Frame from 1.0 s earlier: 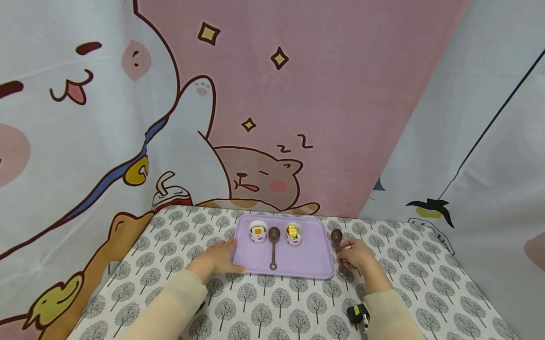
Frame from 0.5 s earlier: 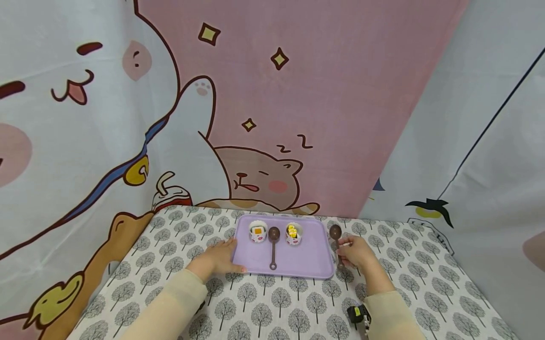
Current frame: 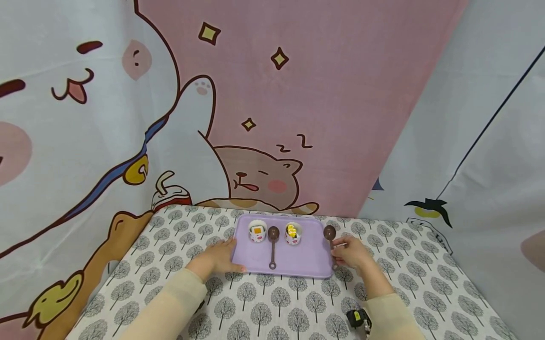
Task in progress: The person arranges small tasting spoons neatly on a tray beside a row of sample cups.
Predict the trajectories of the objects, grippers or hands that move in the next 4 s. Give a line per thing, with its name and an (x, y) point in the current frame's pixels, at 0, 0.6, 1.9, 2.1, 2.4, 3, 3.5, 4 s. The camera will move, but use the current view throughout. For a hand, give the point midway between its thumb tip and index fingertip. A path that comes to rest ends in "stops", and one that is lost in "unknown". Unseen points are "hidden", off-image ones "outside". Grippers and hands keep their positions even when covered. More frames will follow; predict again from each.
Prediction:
small brown spoon: (331, 243) (323, 243) (314, 245) stops
right hand: (339, 251) (330, 251) (320, 251) stops

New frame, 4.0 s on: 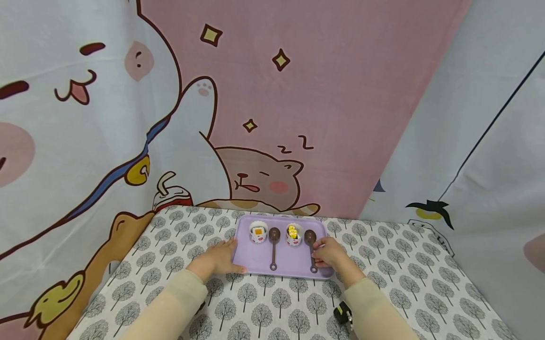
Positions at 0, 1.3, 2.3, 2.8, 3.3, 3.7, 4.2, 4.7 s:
right hand: (320, 254) (321, 255) (327, 261) (328, 262) (330, 262) (332, 262) (336, 263) (350, 261)

